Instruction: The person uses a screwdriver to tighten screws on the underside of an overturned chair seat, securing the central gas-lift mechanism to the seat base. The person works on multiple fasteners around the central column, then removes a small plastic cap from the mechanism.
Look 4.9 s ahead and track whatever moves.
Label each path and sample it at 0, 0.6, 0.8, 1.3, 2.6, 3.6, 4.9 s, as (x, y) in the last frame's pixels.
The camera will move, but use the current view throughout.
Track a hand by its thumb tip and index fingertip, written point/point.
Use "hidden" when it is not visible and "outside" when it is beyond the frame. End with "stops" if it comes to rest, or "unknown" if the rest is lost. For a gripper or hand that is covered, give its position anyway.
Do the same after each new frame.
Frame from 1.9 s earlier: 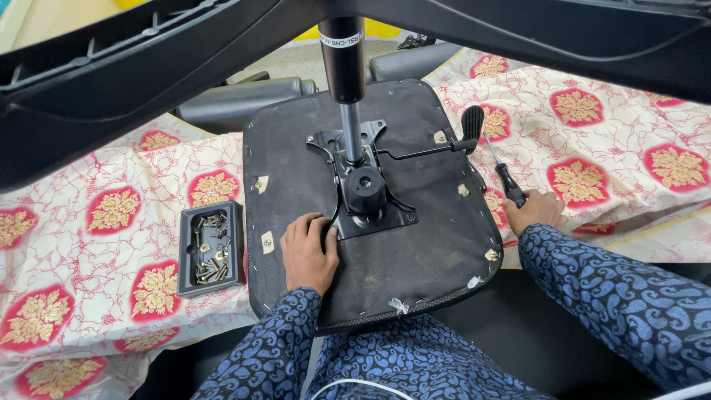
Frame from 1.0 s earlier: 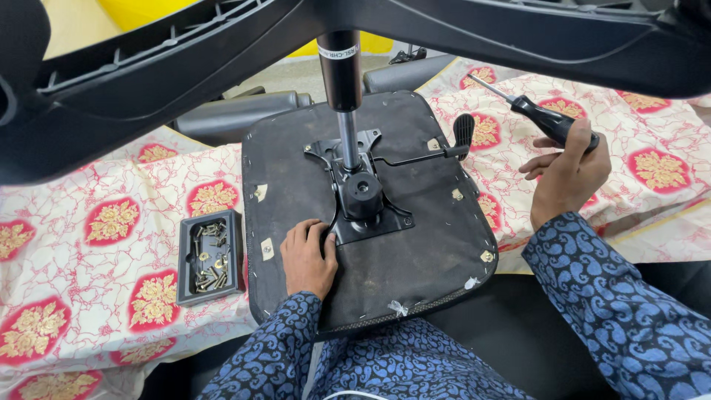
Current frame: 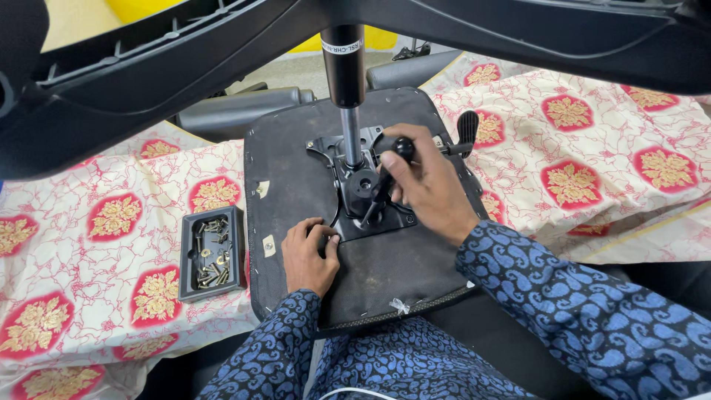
black-handled screwdriver: (384, 181) (368, 195) (368, 193) (343, 191) (335, 200) (326, 204) (326, 196)
right hand: (388, 158)/(389, 135) (358, 208)/(354, 160) (358, 203)/(359, 156) (337, 186)/(344, 143) (323, 200)/(322, 162) (313, 178)/(301, 161) (323, 165)/(311, 156)

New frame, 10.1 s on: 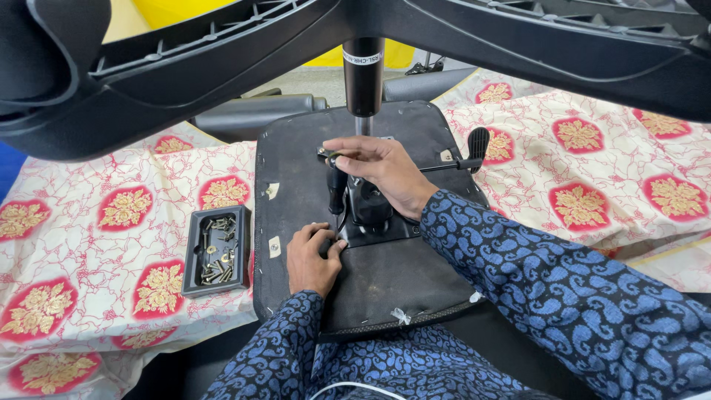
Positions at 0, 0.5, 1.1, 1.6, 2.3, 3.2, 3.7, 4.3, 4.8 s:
right hand: (341, 163)/(327, 150) (335, 166)/(323, 153) (331, 161)/(320, 153) (332, 162)/(320, 155) (330, 169)/(320, 157) (323, 170)/(316, 159) (325, 172)/(316, 160) (322, 174)/(311, 158) (326, 167)/(314, 157)

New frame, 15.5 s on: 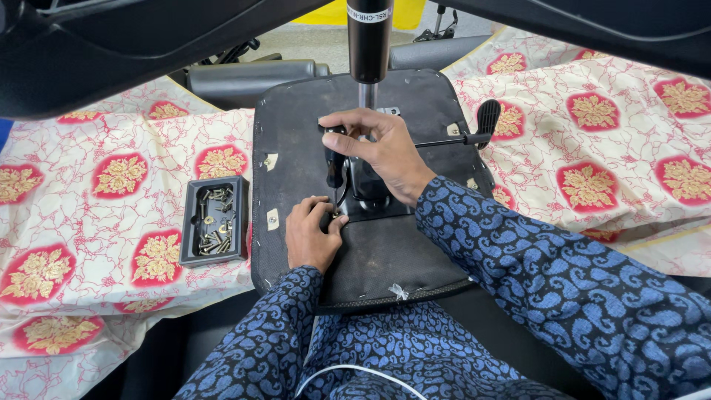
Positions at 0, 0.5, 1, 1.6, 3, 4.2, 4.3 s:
right hand: (330, 142)/(323, 126) (331, 139)/(324, 127) (333, 140)/(325, 126) (338, 132)/(324, 121) (336, 132)/(321, 120) (337, 128)/(322, 124) (331, 134)/(322, 125)

